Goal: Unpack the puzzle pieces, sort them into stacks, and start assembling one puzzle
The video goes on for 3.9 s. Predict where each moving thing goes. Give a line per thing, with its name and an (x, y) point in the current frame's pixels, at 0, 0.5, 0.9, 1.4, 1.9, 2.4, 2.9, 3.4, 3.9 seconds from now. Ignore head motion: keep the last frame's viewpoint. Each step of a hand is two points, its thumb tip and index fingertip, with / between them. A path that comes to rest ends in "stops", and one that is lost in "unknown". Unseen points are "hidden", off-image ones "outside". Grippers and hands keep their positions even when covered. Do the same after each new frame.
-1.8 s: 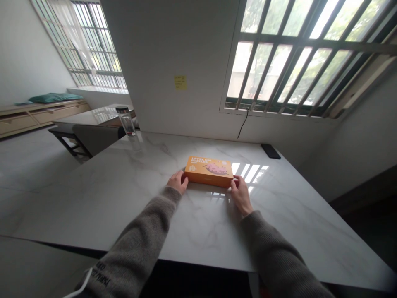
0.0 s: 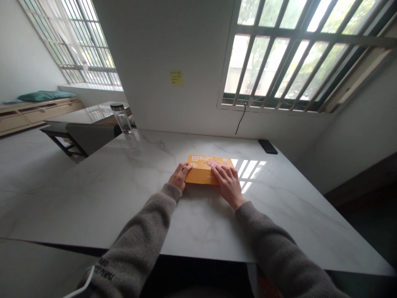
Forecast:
orange cardboard puzzle box: (208, 170) (209, 169) (207, 171) (206, 172) (204, 180) (205, 184) stops
stack of orange-backed puzzle pieces: hidden hidden hidden (218, 174) (218, 174) (218, 174) (222, 185) stops
left hand: (186, 176)/(193, 166) (189, 167)/(189, 169) (186, 166)/(183, 162) (184, 164)/(176, 152) (186, 170)/(188, 163) (183, 179)/(189, 167) stops
right hand: (217, 182)/(212, 167) (234, 170)/(239, 160) (231, 171)/(236, 167) (218, 182)/(216, 183) (215, 195)/(213, 198) (223, 193)/(217, 176) (219, 192)/(215, 175) (220, 194)/(215, 178) (222, 193)/(212, 175)

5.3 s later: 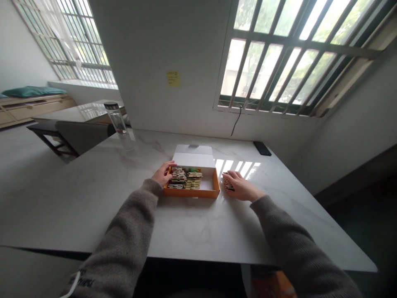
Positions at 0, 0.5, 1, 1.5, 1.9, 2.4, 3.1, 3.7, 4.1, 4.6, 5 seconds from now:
single puzzle piece: hidden hidden hidden (207, 189) (207, 190) (228, 162) (231, 168) hidden hidden hidden hidden
right hand: (228, 192)/(222, 175) (224, 193)/(222, 176) (215, 180)/(210, 178) (203, 196)/(203, 192) (207, 196)/(207, 197) (227, 165)/(225, 164) (234, 167)/(230, 166) (220, 164)/(216, 160) (192, 189)/(191, 172) (195, 193)/(189, 174) (194, 187)/(188, 171)

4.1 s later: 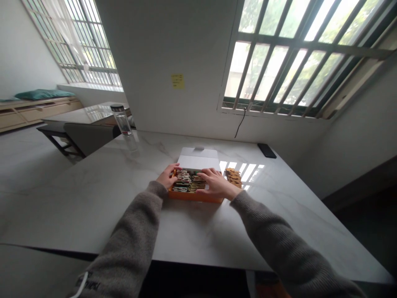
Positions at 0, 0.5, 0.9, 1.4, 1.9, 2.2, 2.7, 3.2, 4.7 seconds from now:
orange cardboard puzzle box: (197, 184) (197, 184) (197, 184) (197, 185) (181, 179) (182, 179) (182, 179) (181, 178) (182, 183)
stack of green-backed puzzle pieces: (197, 182) (197, 184) (195, 181) (199, 181) (218, 163) (215, 179) (214, 183) stops
left hand: (176, 179)/(181, 170) (176, 179)/(181, 170) (176, 179)/(181, 170) (175, 179)/(183, 171) (162, 172)/(165, 165) (162, 165)/(166, 160) (170, 178)/(173, 176) (165, 183)/(170, 184) (183, 189)/(183, 193)
right hand: (196, 192)/(195, 175) (199, 195)/(194, 177) (199, 189)/(192, 173) (201, 192)/(195, 177) (220, 172)/(216, 157) (219, 186)/(213, 173) (213, 196)/(210, 171) (172, 191)/(174, 192) (192, 195)/(188, 197)

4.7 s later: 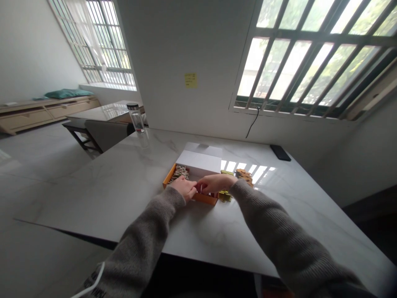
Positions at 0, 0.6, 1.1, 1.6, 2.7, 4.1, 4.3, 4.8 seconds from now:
stack of teal-backed puzzle pieces: (181, 173) (181, 173) (181, 173) (181, 173) (181, 173) (178, 178) (175, 180) (176, 181)
single puzzle piece: (201, 190) (202, 190) (203, 187) (214, 177) (250, 207) stops
left hand: (194, 188)/(195, 191) (195, 187)/(196, 191) (198, 185)/(199, 185) (214, 180)/(213, 172) (211, 190)/(216, 190) (180, 189)/(184, 173) (178, 190)/(181, 175) (174, 193)/(182, 176)
right hand: (204, 193)/(199, 196) (203, 192)/(200, 193) (207, 186)/(203, 185) (219, 178)/(216, 170) (256, 214)/(252, 215) (206, 194)/(209, 196) stops

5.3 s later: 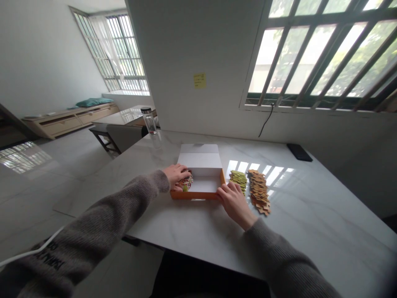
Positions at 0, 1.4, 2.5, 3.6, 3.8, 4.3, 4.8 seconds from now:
orange cardboard puzzle box: (198, 182) (196, 182) (245, 152) (230, 157) (223, 161) (222, 162) (225, 161)
stack of teal-backed puzzle pieces: (185, 180) (189, 169) (206, 169) (214, 181) stops
left hand: (179, 189)/(190, 176) (183, 179)/(195, 158) (200, 179)/(208, 160) (192, 153)/(194, 148) (212, 165)/(215, 166) (210, 171)/(206, 174) (208, 167)/(207, 169)
right hand: (217, 195)/(219, 197) (213, 198)/(216, 200) (254, 175)/(253, 178) (245, 181)/(244, 183) (240, 184)/(238, 185) stops

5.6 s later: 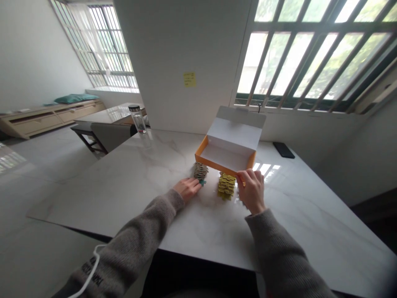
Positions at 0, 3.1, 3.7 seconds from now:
orange cardboard puzzle box: (227, 155) (201, 170) (201, 168)
single teal-backed puzzle piece: (202, 182) (196, 188) hidden
left hand: (199, 186)/(198, 190) (173, 165)/(182, 162) (181, 164)/(179, 158)
right hand: (238, 176)/(237, 177) (229, 186)/(231, 158) (220, 176)/(233, 165)

